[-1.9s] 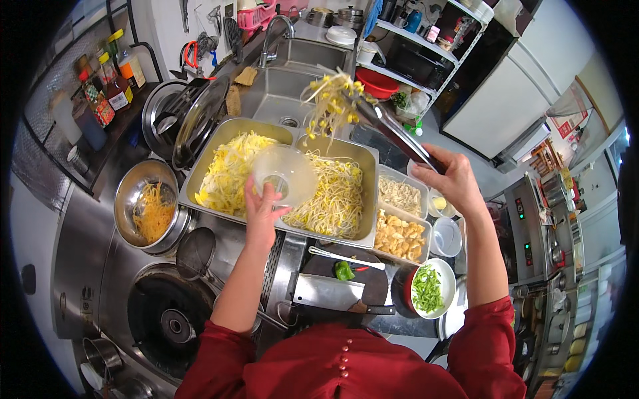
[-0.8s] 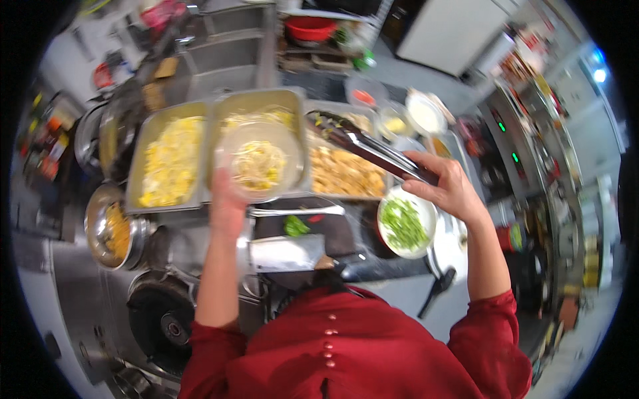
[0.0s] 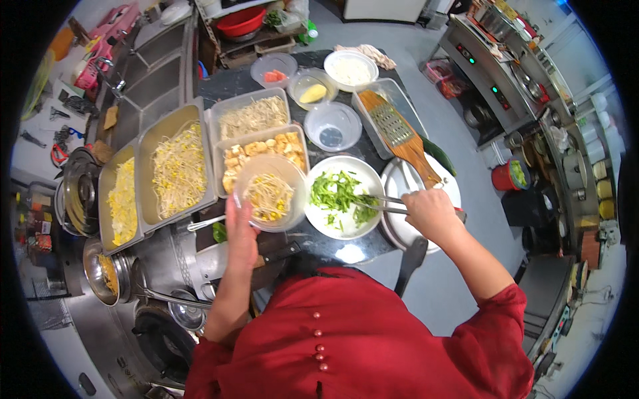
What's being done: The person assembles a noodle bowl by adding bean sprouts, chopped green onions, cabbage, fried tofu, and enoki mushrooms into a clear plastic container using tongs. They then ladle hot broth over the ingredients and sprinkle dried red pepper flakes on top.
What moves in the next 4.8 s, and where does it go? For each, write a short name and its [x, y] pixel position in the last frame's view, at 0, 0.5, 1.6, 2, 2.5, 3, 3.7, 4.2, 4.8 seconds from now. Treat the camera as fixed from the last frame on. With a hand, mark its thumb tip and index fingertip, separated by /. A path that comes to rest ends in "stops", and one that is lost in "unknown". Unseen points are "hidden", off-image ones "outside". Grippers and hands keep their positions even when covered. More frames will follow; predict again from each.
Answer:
clear round plastic container: [271, 193] [313, 195] [298, 196] [270, 194] [283, 200] [253, 208] [134, 301] [131, 292] [129, 289]
metal tongs with black grips: [389, 204] [386, 194] [363, 180] [371, 206] [368, 204] [379, 192] [117, 185] [137, 182] [122, 192]
bunch of bean sprouts: [270, 197] [316, 194] [303, 207] [281, 198] [294, 203] [263, 201] [135, 286] [132, 277] [129, 275]
bunch of chopped green onions: [361, 205] [305, 205] [293, 197] [264, 194] [278, 197] [257, 208] [150, 297] [148, 289] [147, 286]
bunch of chopped green onions: hidden hidden hidden [336, 198] [312, 188] [256, 199] [141, 293] [139, 285] [137, 283]
left hand: [244, 199]/[241, 188] [280, 197]/[286, 185] [264, 198]/[267, 182] [239, 202]/[246, 185] [257, 206]/[255, 189] [221, 216]/[230, 197] [130, 325]/[127, 306] [125, 317]/[125, 298] [122, 313]/[124, 293]
right hand: [413, 216]/[416, 208] [418, 223]/[416, 177] [403, 209]/[398, 169] [390, 224]/[393, 198] [411, 234]/[407, 203] [413, 225]/[414, 194] [136, 179]/[133, 161] [146, 191]/[135, 154] [129, 183]/[119, 168]

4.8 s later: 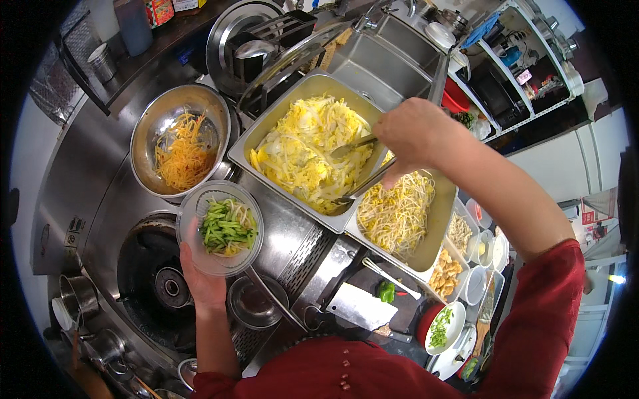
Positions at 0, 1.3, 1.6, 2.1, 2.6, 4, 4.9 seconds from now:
clear round plastic container: [220, 227] [260, 167] [298, 155] [319, 173] [324, 179] [264, 173] [220, 183]
metal tongs with black grips: [367, 162] [442, 117] [449, 122] [400, 184] [413, 176] [363, 166] [335, 121]
bunch of chopped green onions: [225, 227] [258, 172] [297, 161] [338, 191] [336, 176] hidden hidden
bunch of chopped green onions: [226, 219] [261, 161] [298, 150] hidden hidden hidden hidden
bunch of shredded cabbage: [334, 178] [383, 89] [382, 68] [314, 181] [316, 187] [263, 179] [224, 186]
left hand: [179, 245]/[198, 215] [230, 186]/[225, 165] [268, 168]/[265, 150] [283, 176]/[284, 154] [287, 182]/[287, 154] [223, 188]/[231, 165] [178, 205]/[193, 178]
right hand: [397, 179]/[398, 146] [484, 155]/[487, 132] [481, 177]/[482, 149] [431, 209]/[440, 178] [435, 208]/[448, 178] [402, 211]/[412, 191] [345, 147]/[365, 133]

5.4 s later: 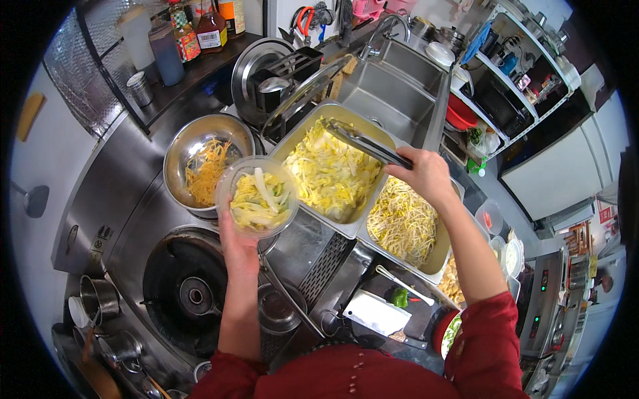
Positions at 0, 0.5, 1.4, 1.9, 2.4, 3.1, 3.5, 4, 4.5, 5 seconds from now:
clear round plastic container: [257, 197] [323, 212] [267, 253] [265, 238] [334, 230] [411, 256] [401, 266] [416, 272] [369, 253] [364, 229]
metal tongs with black grips: [369, 147] [386, 197] [400, 175] [403, 163] [466, 210] [477, 276] [495, 291] [478, 286] [444, 173] [488, 251]
bunch of shredded cabbage: [259, 201] [322, 216] [269, 256] [265, 244] [332, 234] [410, 259] [401, 269] [413, 275] [367, 255] [364, 232]
left hand: [220, 212]/[231, 193] [284, 218]/[289, 198] [231, 273]/[243, 246] [232, 259]/[237, 236] [299, 240]/[303, 220] [388, 262]/[386, 243] [379, 271]/[383, 252] [396, 279]/[390, 253] [339, 260]/[341, 238] [337, 232]/[343, 217]
right hand: [386, 171]/[397, 156] [416, 235]/[429, 202] [412, 198]/[423, 181] [415, 182]/[427, 170] [485, 254]/[488, 235] [484, 298]/[498, 289] [499, 311]/[509, 295] [491, 309]/[500, 290] [454, 216]/[464, 192] [487, 281]/[499, 260]

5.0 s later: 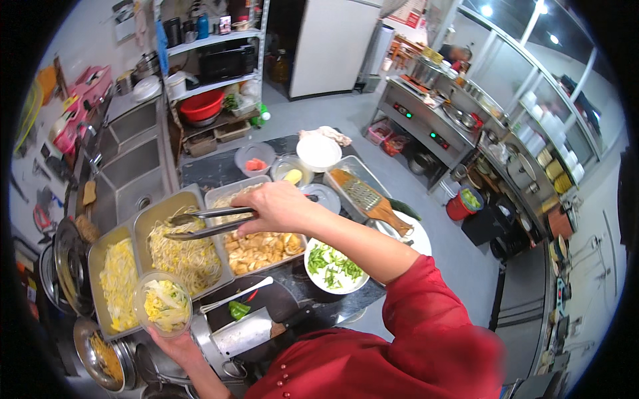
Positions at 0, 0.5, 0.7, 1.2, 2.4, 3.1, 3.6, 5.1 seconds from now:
clear round plastic container: [164, 303] [189, 293] [188, 300] [192, 302] [208, 267] [203, 277] [224, 269] [224, 265]
metal tongs with black grips: [213, 222] [312, 211] [296, 228] [273, 249] [298, 215] [284, 224] [259, 235] [259, 245]
bunch of shredded cabbage: [166, 304] [191, 294] [190, 303] [194, 304] [209, 269] [203, 280] [227, 280] [224, 271]
portion of fried tofu pieces: hidden hidden [268, 242] [248, 262] [210, 276] [206, 275] [225, 267] [221, 267]
left hand: [147, 329]/[150, 311] [167, 317]/[170, 300] [168, 324]/[169, 305] [173, 326]/[173, 308] [181, 286]/[185, 271] [181, 297]/[177, 283] [198, 286]/[197, 271] [199, 282]/[199, 266]
right hand: [244, 239]/[240, 208] [334, 223]/[327, 201] [321, 233]/[310, 212] [293, 250]/[287, 234] [325, 223]/[314, 198] [318, 229]/[301, 206] [300, 238]/[283, 211] [291, 245]/[274, 220]

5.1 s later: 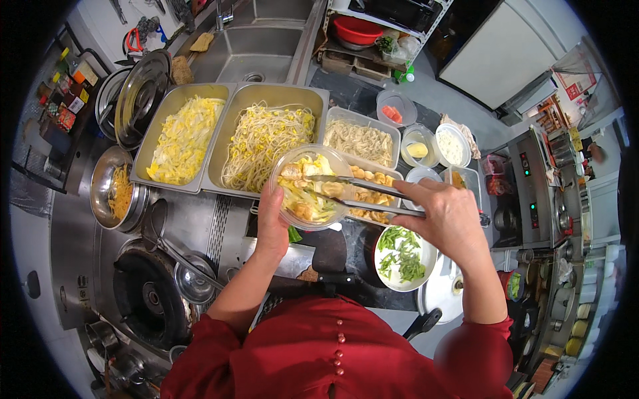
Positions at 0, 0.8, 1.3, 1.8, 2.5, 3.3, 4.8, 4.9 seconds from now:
clear round plastic container: [313, 187] [312, 190] [314, 181] [334, 173] [270, 197] [290, 162] [282, 172] [281, 171]
metal tongs with black grips: [369, 196] [379, 191] [409, 213] [407, 198] [401, 154] [432, 130] [396, 150] [398, 151]
bunch of shredded cabbage: [308, 192] [308, 195] [310, 186] [330, 177] [271, 202] [288, 166] hidden hidden
portion of fried tofu pieces: [308, 186] [308, 189] [313, 182] [330, 173] [270, 195] [290, 162] [283, 181] [283, 180]
bunch of enoki mushrooms: hidden hidden hidden hidden [377, 146] [390, 94] [282, 172] [281, 171]
left hand: [277, 186]/[284, 170] [269, 190]/[281, 174] [276, 176]/[291, 169] [319, 193]/[302, 170] [252, 222]/[247, 199] [260, 173]/[269, 159] [243, 175]/[258, 163] [243, 176]/[257, 164]
right hand: [400, 220]/[402, 184] [404, 222]/[411, 187] [420, 248]/[437, 213] [418, 228]/[433, 215] [411, 173]/[423, 156] [447, 159]/[455, 142] [406, 167]/[420, 154] [405, 169]/[417, 157]

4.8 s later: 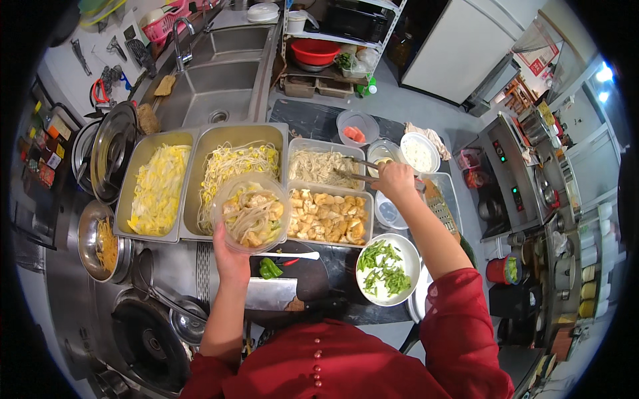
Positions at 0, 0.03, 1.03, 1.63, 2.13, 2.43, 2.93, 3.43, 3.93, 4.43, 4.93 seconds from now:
clear round plastic container: [252, 212] [251, 212] [263, 203] [256, 206] [256, 205] [256, 205] [257, 204] [258, 204] [259, 205] stops
metal tongs with black grips: [361, 171] [364, 170] [369, 173] [378, 162] [370, 161] [337, 168] [362, 156] [395, 130] [364, 172] [386, 151] [328, 183]
portion of fried tofu pieces: [255, 220] [254, 220] [280, 199] [270, 200] [271, 201] [273, 201] [273, 200] [275, 201] stops
bunch of enoki mushrooms: hidden hidden hidden hidden hidden [314, 166] [313, 153] [310, 115] [325, 164] [325, 136] [236, 183]
left hand: [216, 222]/[229, 206] [215, 222]/[228, 207] [227, 213]/[239, 197] [222, 219]/[230, 203] [223, 218]/[231, 202] [223, 218]/[231, 203] [221, 218]/[235, 200] [225, 213]/[239, 196] stops
right hand: [374, 185]/[386, 170] [373, 187]/[384, 173] [397, 203]/[404, 174] [389, 178]/[401, 172] [380, 179]/[390, 171] [349, 184]/[364, 171] [379, 176]/[386, 161] [420, 169]/[431, 143] [377, 192]/[386, 178] [407, 182]/[417, 163] [355, 216]/[365, 181]

